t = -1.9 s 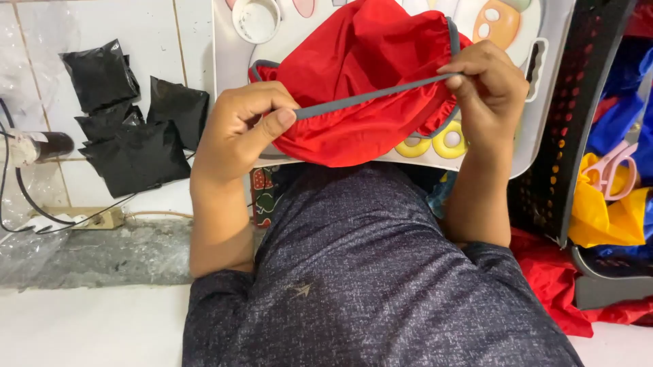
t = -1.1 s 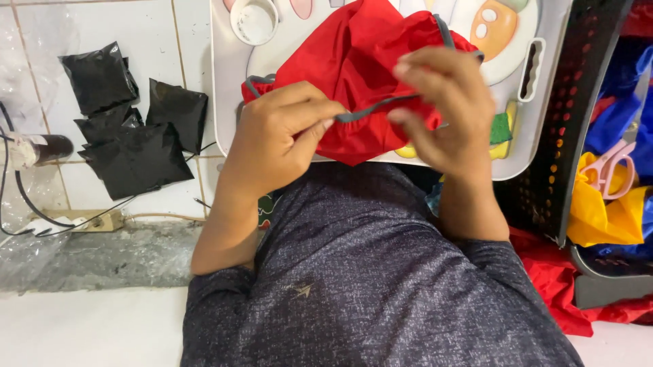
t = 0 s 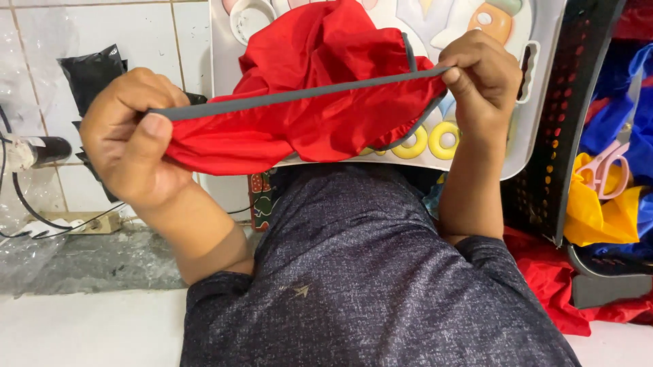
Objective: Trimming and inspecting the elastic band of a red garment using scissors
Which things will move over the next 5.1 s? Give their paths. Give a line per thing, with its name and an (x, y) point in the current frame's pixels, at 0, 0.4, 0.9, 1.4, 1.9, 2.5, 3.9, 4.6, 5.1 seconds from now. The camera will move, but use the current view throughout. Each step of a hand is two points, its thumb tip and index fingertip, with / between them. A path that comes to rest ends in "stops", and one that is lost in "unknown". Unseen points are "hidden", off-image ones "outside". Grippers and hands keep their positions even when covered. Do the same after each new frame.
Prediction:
red garment with gray elastic trim: (311, 92) (315, 87) (306, 85) (306, 88) (309, 76) (319, 81) (324, 94) (332, 98) (334, 89)
left hand: (161, 124)/(168, 120) (249, 134)/(234, 120) (121, 124)/(140, 144) (227, 77)/(215, 73) (338, 113)/(324, 111) (312, 103)/(314, 96) (296, 93)/(285, 84) (319, 113)/(321, 118) (315, 96)/(317, 87)
right hand: (442, 70)/(438, 68) (431, 68)/(434, 68) (489, 70)/(486, 90) (449, 56)/(449, 63) (380, 97)/(401, 69) (391, 95)/(388, 81) (432, 77)/(435, 84) (394, 100)/(404, 68) (394, 93)/(403, 92)

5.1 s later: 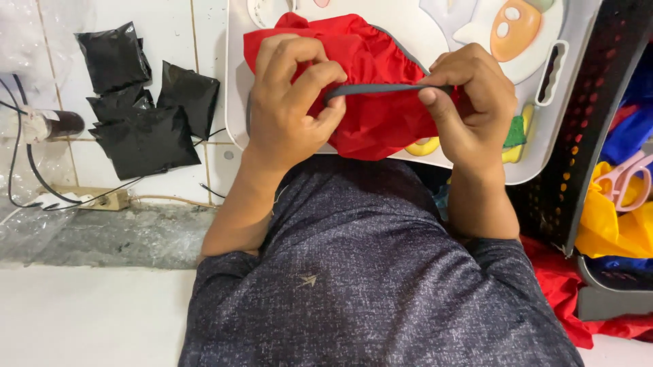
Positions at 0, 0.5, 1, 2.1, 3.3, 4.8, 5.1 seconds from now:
red garment with gray elastic trim: (357, 82) (363, 105) (377, 87) (378, 96) (395, 99) (393, 96) (403, 98)
left hand: (337, 87)/(340, 78) (302, 78)/(307, 89) (303, 82)/(307, 96) (337, 109)/(340, 100) (363, 112)/(377, 91) (375, 123)/(382, 115) (380, 128)/(377, 123)
right hand: (418, 89)/(427, 88) (487, 76)/(489, 74) (455, 92)/(460, 115) (475, 75)/(477, 73) (433, 82)/(434, 90) (402, 81)/(406, 77) (378, 96)/(380, 97)

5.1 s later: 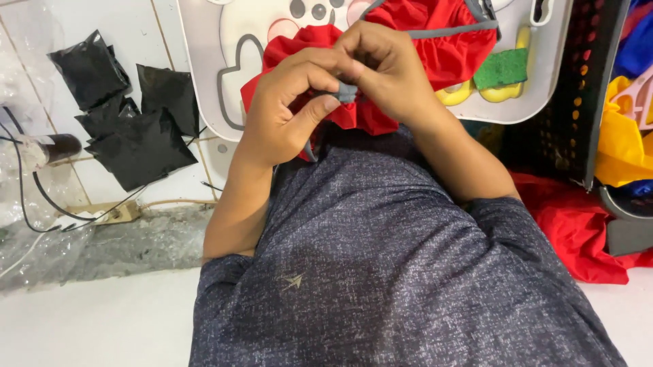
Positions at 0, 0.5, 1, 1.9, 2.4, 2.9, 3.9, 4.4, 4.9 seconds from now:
red garment with gray elastic trim: (362, 61) (375, 66) (370, 67) (337, 64) (334, 68) (331, 60) (328, 68) (349, 67) (355, 71)
pink-handled scissors: (645, 97) (645, 97) outside outside (465, 84) (376, 111) (527, 46) (652, 71) (629, 91)
left hand: (340, 103)/(334, 99) (250, 90)/(251, 75) (334, 90)/(338, 81) (337, 98)/(337, 83) (333, 101)/(335, 90) (330, 107)/(326, 95) (322, 105)/(320, 90) (320, 94)/(317, 85) (323, 94)/(319, 75)
right hand: (337, 64)/(340, 65) (527, 6)/(537, 13) outside/(632, 60) outside (466, 117)/(488, 97) (407, 151)/(427, 111) (535, 64)/(555, 48) (627, 118)/(635, 116) (629, 55)/(645, 38)

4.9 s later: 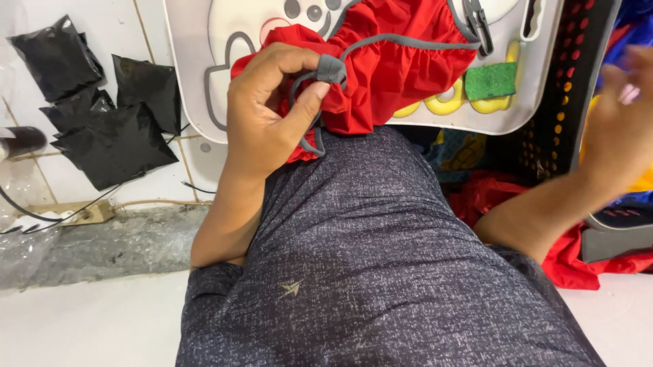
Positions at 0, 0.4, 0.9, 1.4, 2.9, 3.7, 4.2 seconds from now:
red garment with gray elastic trim: (362, 66) (356, 61) (350, 62) (362, 46) (351, 30) (356, 29) (361, 42)
black thread snips: (479, 25) (477, 10) (477, 23) (390, 93) (381, 74) (356, 108) (354, 115)
left hand: (326, 89)/(325, 68) (331, 93)/(332, 66) (335, 93)/(318, 51) (335, 90)/(337, 63) (331, 68)/(346, 34) (334, 64)/(314, 73) (331, 90)/(311, 65)
right hand: (613, 70)/(630, 54) (484, 24)/(492, 18) (474, 38)/(484, 14) (380, 102)/(397, 75) (355, 71)/(363, 66) (348, 65)/(352, 74) (338, 112)/(350, 75)

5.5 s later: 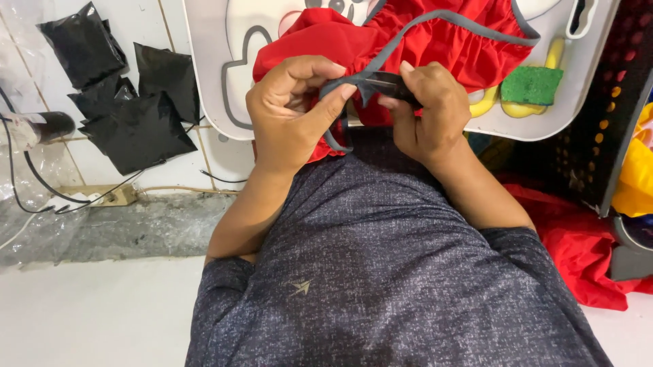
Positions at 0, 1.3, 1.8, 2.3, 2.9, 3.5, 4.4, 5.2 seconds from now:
red garment with gray elastic trim: (388, 51) (387, 54) (386, 53) (385, 55) (380, 56) (382, 52) (385, 65) (382, 45)
black thread snips: (388, 86) (387, 85) (406, 81) (378, 89) (374, 89) (414, 93) (454, 82) (379, 120)
left hand: (350, 92)/(337, 71) (347, 93)/(333, 70) (346, 93)/(332, 70) (347, 94)/(336, 73) (344, 94)/(333, 75) (351, 112)/(347, 73) (287, 83)/(299, 87) (336, 94)/(335, 99)
right hand: (382, 89)/(406, 68) (383, 87)/(401, 72) (391, 86)/(417, 63) (374, 91)/(392, 73) (371, 88)/(388, 74) (367, 91)/(397, 60) (416, 71)/(414, 65) (366, 73)/(371, 70)

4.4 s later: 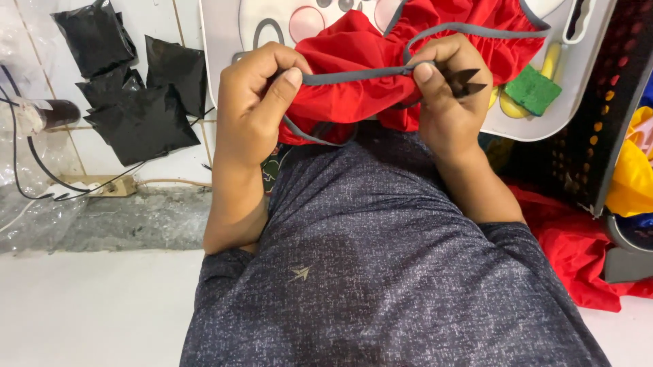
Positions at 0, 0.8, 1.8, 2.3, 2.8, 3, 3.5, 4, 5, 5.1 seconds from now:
red garment with gray elastic trim: (393, 63) (391, 42) (352, 56) (360, 62) (375, 37) (381, 38) (381, 48) (370, 56) stops
black thread snips: (459, 83) (385, 117) (400, 74) (444, 65) (382, 123) (386, 118) (408, 124) (433, 98) (386, 81) (385, 79)
left hand: (296, 77)/(307, 82) (345, 90)/(344, 93) (273, 74)/(270, 71) (259, 74)/(271, 83) (342, 94)/(345, 81) (335, 83)/(330, 83) (310, 74)/(292, 91) (301, 71)/(296, 76) (304, 69)/(303, 70) (306, 71)/(304, 69)
right hand: (423, 71)/(420, 64) (374, 71)/(379, 67) (353, 62)/(354, 55) (407, 44)/(407, 48) (350, 87)/(360, 70) (378, 65)/(385, 69) (404, 63)/(413, 79) (388, 91)/(408, 69) (375, 91)/(393, 55) (372, 90)/(391, 54)

